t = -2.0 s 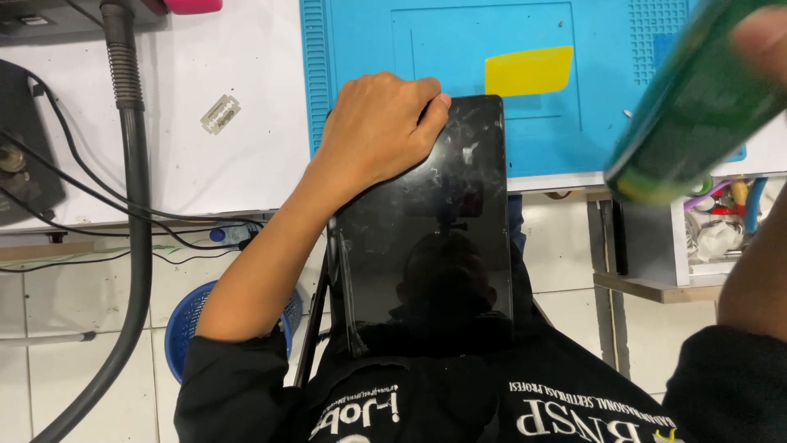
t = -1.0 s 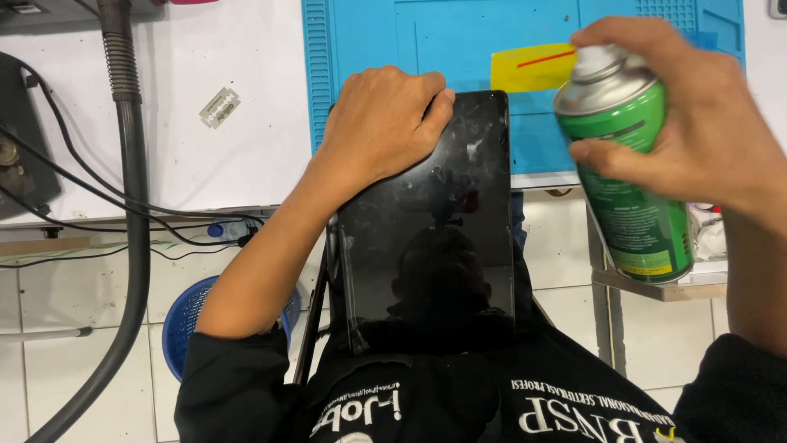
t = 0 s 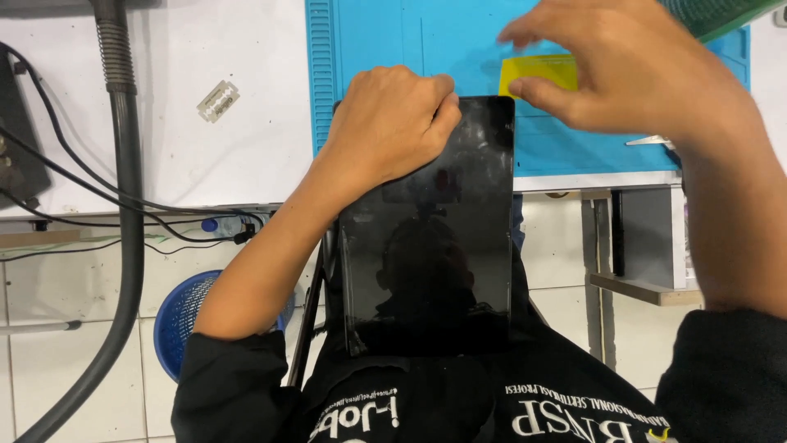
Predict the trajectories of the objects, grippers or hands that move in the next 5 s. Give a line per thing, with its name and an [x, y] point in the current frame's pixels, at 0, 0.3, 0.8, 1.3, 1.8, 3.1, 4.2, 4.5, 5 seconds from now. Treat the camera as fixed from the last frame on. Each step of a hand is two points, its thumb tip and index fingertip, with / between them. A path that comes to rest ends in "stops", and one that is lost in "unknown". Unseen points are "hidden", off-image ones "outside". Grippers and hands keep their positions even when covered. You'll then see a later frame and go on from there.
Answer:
black tablet: [425, 228] [423, 229] [423, 229] [422, 227] [426, 230] [417, 270] [421, 267] stops
yellow plastic card: [539, 74] [527, 73] [518, 73] [510, 71] [525, 75] [559, 314] [567, 288] [567, 282] [564, 269]
left hand: [445, 98]/[414, 128] [444, 100]/[412, 129] [440, 99]/[409, 129] [440, 101]/[409, 128] [431, 111]/[401, 128] [413, 197]/[374, 223] [421, 190]/[379, 213] stops
right hand: [532, 77]/[552, 63] [506, 96]/[531, 110] [495, 92]/[517, 104] [488, 91]/[509, 103] [498, 98]/[516, 110] [548, 293]/[554, 317] [560, 276]/[564, 303] [558, 270]/[564, 297] [556, 259]/[563, 288]

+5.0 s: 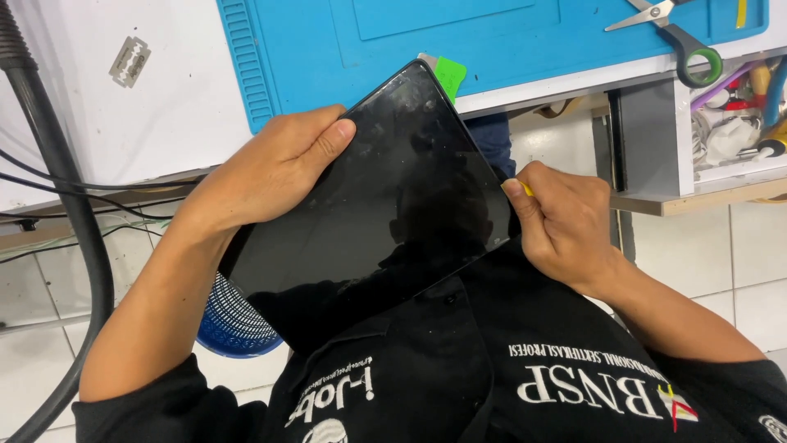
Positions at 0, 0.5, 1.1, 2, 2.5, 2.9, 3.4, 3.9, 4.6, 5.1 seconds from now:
yellow plastic card: [526, 190] [519, 178] [506, 164] [486, 126] [474, 110] [466, 104] [457, 98] [448, 86] [438, 72] [435, 70]
left hand: [351, 123]/[311, 157] [351, 125]/[312, 158] [350, 124]/[311, 158] [335, 119]/[336, 166] [333, 120]/[341, 165] [327, 121]/[343, 160] [326, 120]/[342, 161] [329, 119]/[340, 164] [341, 122]/[306, 159] [341, 124]/[306, 160]
right hand: [517, 179]/[531, 211] [508, 169]/[527, 200] [498, 155]/[514, 185] [485, 114]/[485, 154] [472, 93]/[481, 140] [465, 78]/[476, 128] [457, 64]/[472, 115] [447, 53]/[464, 108] [430, 42]/[468, 89] [425, 38]/[470, 83]

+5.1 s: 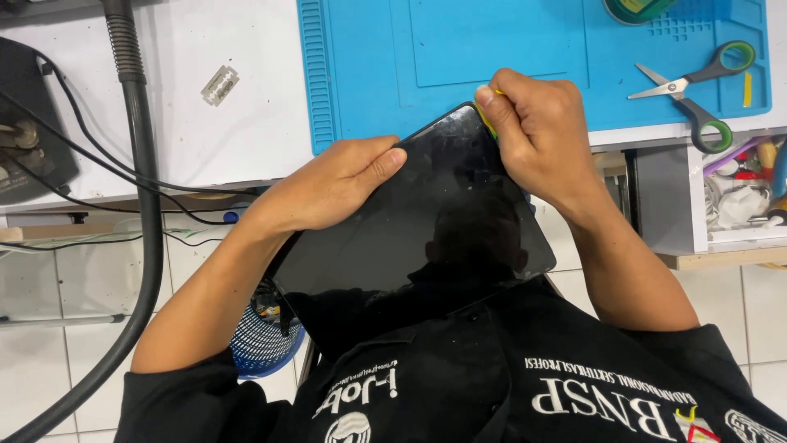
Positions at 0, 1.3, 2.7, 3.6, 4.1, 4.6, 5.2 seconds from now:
black tablet: [413, 235] [414, 239] outside outside outside outside outside
yellow plastic card: [488, 113] [556, 251] hidden hidden hidden hidden hidden
left hand: [403, 150]/[367, 178] [403, 156]/[397, 197] outside unknown
right hand: [484, 88]/[517, 127] [542, 228]/[538, 251] outside unknown

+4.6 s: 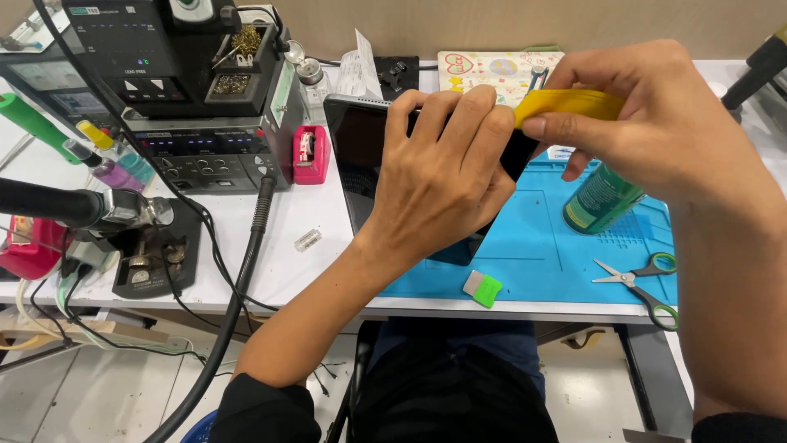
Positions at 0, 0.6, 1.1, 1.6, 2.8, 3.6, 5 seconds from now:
black tablet: [421, 172] [423, 171] [423, 170] [431, 166] [458, 172] stops
yellow plastic card: [569, 106] [565, 125] [575, 115] [588, 118] [584, 200] [581, 220] [569, 242]
green-handled metal pry blade: [482, 288] [482, 288] [482, 288] [482, 288] [482, 288] [482, 288] [530, 272]
left hand: [482, 146]/[501, 117] [487, 147]/[502, 121] [484, 147]/[509, 127] [512, 141]/[538, 121] [499, 195]/[531, 166] [504, 193]/[534, 176] [497, 192]/[530, 177]
right hand: [519, 125]/[542, 134] [550, 132]/[560, 128] [534, 133]/[546, 131] [548, 126]/[564, 131] [566, 184]/[568, 176] [553, 197]/[560, 203] [509, 266]/[537, 267]

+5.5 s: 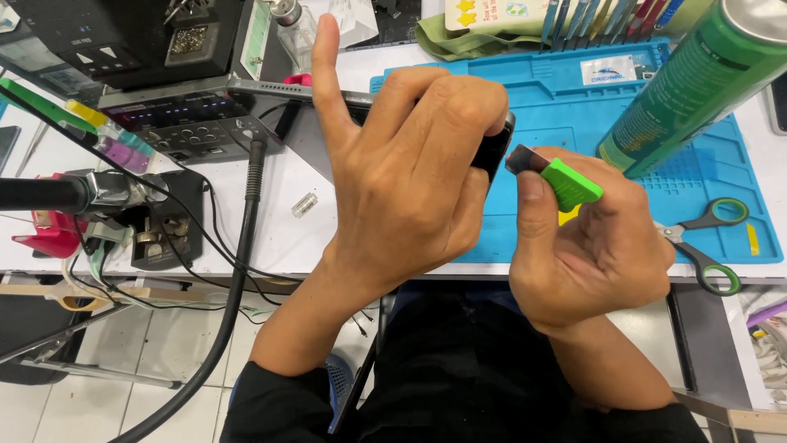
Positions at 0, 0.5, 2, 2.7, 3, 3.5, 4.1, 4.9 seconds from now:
black tablet: [379, 141] [369, 145] [379, 150] [383, 148] [386, 149] [393, 147] [395, 151] [401, 153]
green-handled metal pry blade: [557, 176] [542, 179] [555, 148] [551, 170] [528, 205] [538, 194] [525, 210] [532, 219]
left hand: [443, 149]/[488, 127] [445, 142]/[486, 127] [447, 161]/[483, 142] [450, 168]/[479, 150] [456, 176]/[480, 156] [455, 184]/[468, 168] [442, 184]/[457, 176] [436, 189]/[455, 180]
right hand: [537, 171]/[556, 159] [525, 167]/[550, 170] [509, 153]/[515, 150] [510, 160]/[519, 159] [510, 179]/[514, 177] [501, 177]/[512, 179] [503, 193]/[503, 196] [502, 207]/[520, 202]

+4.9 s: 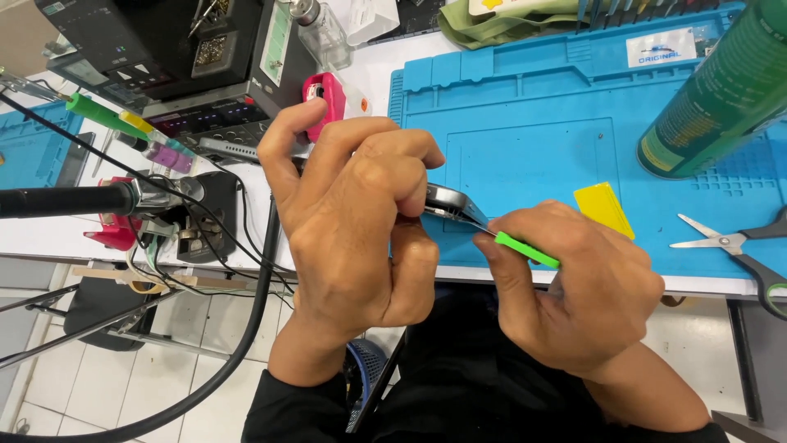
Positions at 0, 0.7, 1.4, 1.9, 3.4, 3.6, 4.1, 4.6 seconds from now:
black tablet: [350, 187] [334, 196] [336, 200] [325, 219] [330, 187] [327, 182] [331, 198] [347, 181]
green-handled metal pry blade: [516, 245] [497, 234] [500, 261] [508, 245] hidden [515, 226] stops
left hand: [392, 222]/[408, 215] [391, 228]/[404, 218] [392, 240]/[400, 231] [388, 245]/[396, 236] [404, 233]/[393, 194] [383, 225]/[359, 191] [256, 188]/[251, 160] [266, 184]/[254, 147]
right hand: [486, 230]/[506, 224] [487, 216]/[495, 223] [480, 244]/[489, 236] [490, 240]/[506, 232] [447, 223]/[481, 190] [462, 221]/[471, 190] [457, 238]/[469, 207] [470, 218]/[494, 169]

